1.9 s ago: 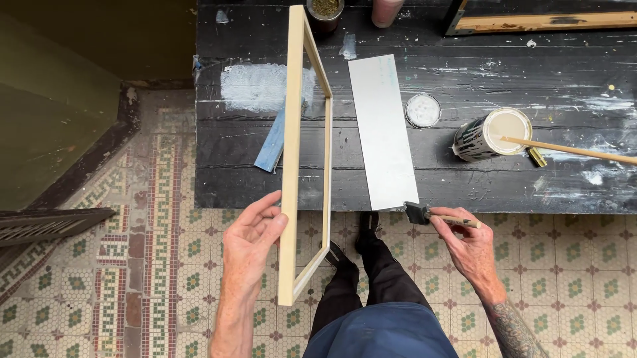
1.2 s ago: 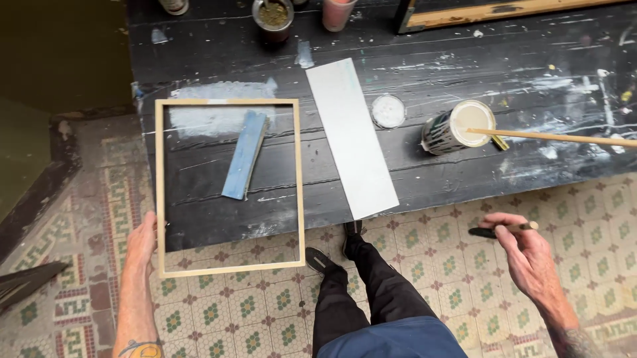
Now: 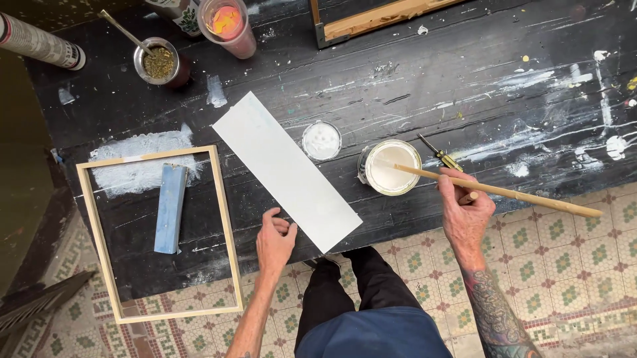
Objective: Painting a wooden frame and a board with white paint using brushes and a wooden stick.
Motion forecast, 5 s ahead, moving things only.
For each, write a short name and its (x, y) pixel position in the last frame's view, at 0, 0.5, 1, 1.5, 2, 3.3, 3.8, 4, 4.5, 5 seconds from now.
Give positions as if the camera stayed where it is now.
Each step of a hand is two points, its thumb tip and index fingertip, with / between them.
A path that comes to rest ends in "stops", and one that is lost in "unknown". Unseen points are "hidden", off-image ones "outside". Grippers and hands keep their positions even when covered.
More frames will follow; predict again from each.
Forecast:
white rectangular board: (288, 172) (283, 167) (314, 188) (319, 188) (321, 188) (313, 196) (315, 192) stops
long wooden stick: (496, 190) (517, 188) (514, 207) (509, 224) (504, 236) (433, 280) (444, 289) (444, 288) (457, 293) (504, 257)
black brush with wooden handle: (466, 199) (469, 197) (511, 230) (553, 279) (530, 282) (425, 272) (430, 276) (431, 276) (438, 279) (499, 286)
left hand: (293, 224)/(278, 206) (245, 168)/(290, 139) (282, 205)/(308, 158) (286, 210)/(310, 161) (285, 208)/(312, 163) (328, 208)/(343, 182) (293, 213)/(311, 168) (287, 209)/(311, 167) (287, 211)/(315, 165) (290, 210)/(317, 162)
right hand: (442, 174)/(443, 168) (451, 171)/(450, 167) (498, 198)/(498, 195) (540, 240)/(538, 231) (522, 248)/(520, 239) (400, 253)/(396, 247) (404, 254)/(400, 247) (407, 256)/(402, 248) (415, 260)/(410, 253) (516, 258)/(503, 251)

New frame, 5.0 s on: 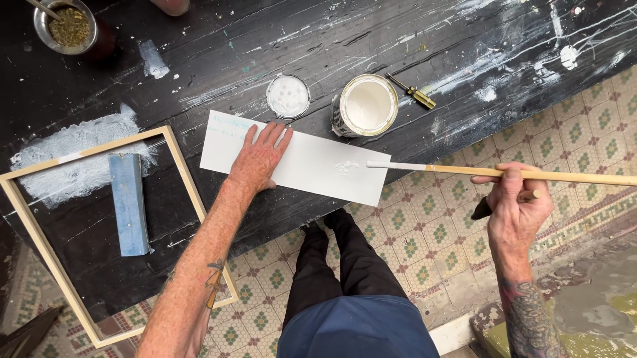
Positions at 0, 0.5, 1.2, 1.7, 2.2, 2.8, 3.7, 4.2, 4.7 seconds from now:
white rectangular board: (295, 158) (294, 159) (294, 161) (297, 170) (311, 174) (315, 166) (295, 170) (294, 164) (290, 169)
long wooden stick: (503, 173) (476, 99) (519, 106) (530, 129) (520, 129) (527, 189) (465, 221) (466, 226) (460, 237)
black brush with wooden handle: (503, 203) (440, 119) (535, 140) (574, 170) (503, 159) (565, 226) (441, 205) (443, 209) (438, 222)
left hand: (270, 188)/(289, 130) (269, 189)/(288, 130) (270, 191)/(291, 130) (272, 209)/(297, 151) (278, 213)/(303, 154) (280, 206)/(302, 143) (273, 201)/(293, 156) (268, 195)/(290, 153) (265, 194)/(287, 152)
right hand: (515, 169)/(499, 169) (425, 99)/(422, 94) (550, 98)/(529, 100) (611, 127)/(585, 132) (521, 121)/(503, 125) outside/(626, 212) (414, 200)/(409, 194) (416, 206)/(409, 199) (411, 209)/(405, 203)

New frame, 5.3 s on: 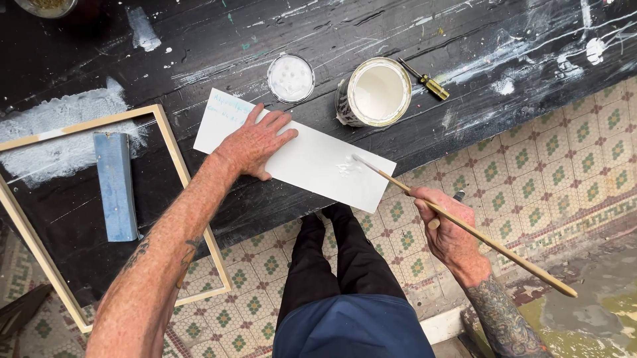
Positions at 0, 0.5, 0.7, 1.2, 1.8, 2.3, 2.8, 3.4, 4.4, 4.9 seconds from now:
light wooden frame: (111, 218) (111, 218) (111, 218) (111, 218) (111, 218) (117, 239) (26, 289) outside outside outside
long wooden stick: (464, 226) (460, 227) (457, 222) (513, 201) (480, 98) (462, 120) stops
black brush with wooden handle: (445, 212) (444, 211) (442, 209) (514, 225) (468, 125) (514, 195) (464, 244) (453, 266) (371, 168) (385, 162)
left hand: (263, 183)/(291, 139) (264, 183)/(292, 138) (264, 182)/(292, 137) (278, 192)/(291, 134) (238, 307)/(241, 309) (186, 317)/(191, 307) (119, 352)/(102, 345) outside outside unknown
right hand: (417, 205)/(410, 198) (414, 207)/(407, 200) (412, 204)/(405, 197) (509, 197)/(495, 191) (455, 93)/(440, 88) (479, 156)/(463, 159) (437, 213)/(421, 218) (478, 258)/(445, 258) (368, 172)/(375, 170) (385, 166)/(384, 164)

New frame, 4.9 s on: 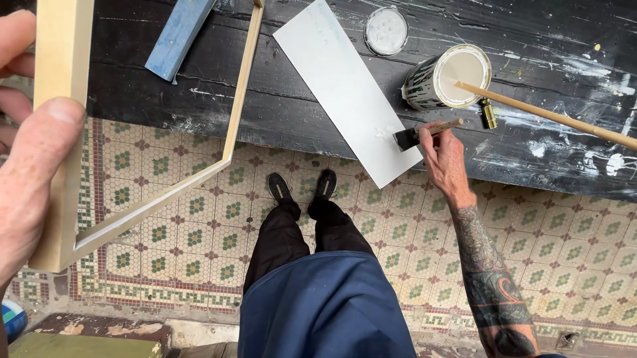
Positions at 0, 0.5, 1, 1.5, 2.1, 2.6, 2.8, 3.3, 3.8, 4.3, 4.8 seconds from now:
light wooden frame: (134, 98) (136, 79) (167, 95) (174, 99) (182, 105) (185, 103) (185, 103) (182, 95) (175, 92) (172, 89) (160, 82)
black brush with wooden handle: (425, 132) (397, 152) (269, 117) hidden hidden hidden hidden (245, 125) (245, 104) (251, 102) (238, 80)
right hand: (425, 133)/(421, 136) (406, 147)/(397, 147) (249, 138)/(257, 134) (243, 139)/(249, 134) (272, 152)/(275, 149) (275, 149)/(278, 145) (275, 147)/(278, 144) (246, 111)/(249, 107) (244, 112)/(244, 110) (250, 109)/(244, 102) (235, 89)/(230, 79)

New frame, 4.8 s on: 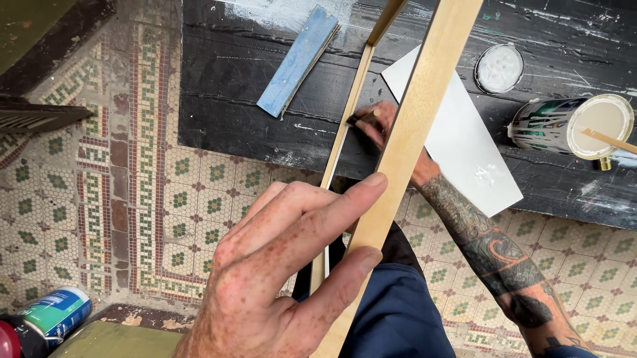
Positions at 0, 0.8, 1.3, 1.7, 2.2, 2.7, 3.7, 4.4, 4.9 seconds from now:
light wooden frame: (390, 167) (396, 148) (337, 132) (337, 138) (379, 130) (410, 113) (422, 100) (417, 103) (411, 103)
black brush with wooden handle: (362, 117) (341, 183) (538, 195) (530, 178) (538, 178) (358, 124) (366, 112) (355, 135) (355, 144)
left hand: (375, 247)/(375, 177) (366, 247)/(371, 180) (299, 242)/(289, 162) (297, 246)/(284, 160) (339, 242)/(335, 162) (373, 241)/(382, 178) (374, 240)/(394, 181) (368, 236)/(390, 181) (365, 239)/(386, 182)
right hand: (358, 127)/(354, 116) (349, 186)/(341, 181) (530, 197)/(533, 192) (527, 180)/(527, 176) (541, 174)/(536, 172) (378, 119)/(387, 98) (372, 120)/(362, 113) (353, 146)/(352, 136) (353, 151)/(348, 141)

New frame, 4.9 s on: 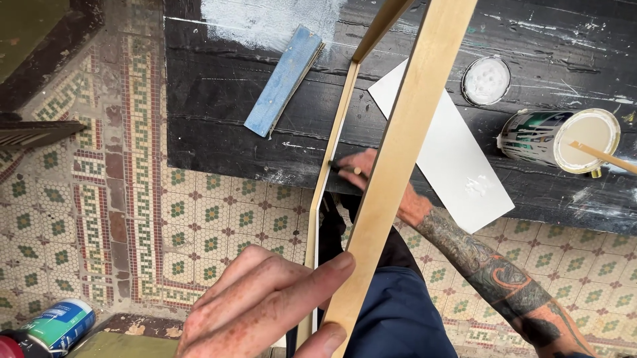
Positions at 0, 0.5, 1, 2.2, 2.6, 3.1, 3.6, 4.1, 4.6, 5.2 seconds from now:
light wooden frame: (380, 172) (377, 172) (374, 172) (367, 173) (363, 174) (367, 169) (368, 170) (374, 163) (381, 163) (376, 159)
black brush with wooden handle: (343, 167) (343, 159) (342, 161) (341, 169) (347, 150) (345, 159) (348, 135) (342, 145) (364, 113) (362, 90)
left hand: (337, 314)/(356, 256) (336, 315)/(349, 256) (332, 312)/(344, 256) (329, 313)/(336, 252) (324, 317)/(336, 254) (324, 314)/(337, 254) (327, 314)/(342, 254) (333, 322)/(339, 244) (338, 318)/(339, 242) (312, 315)/(339, 260)
right hand: (342, 174)/(336, 164) (342, 168)/(340, 158) (341, 169)/(339, 161) (346, 178)/(333, 167) (340, 166)/(333, 150) (341, 172)/(337, 160) (347, 145)/(345, 135) (346, 148)/(339, 139) (366, 122)/(358, 110) (367, 97)/(360, 81)

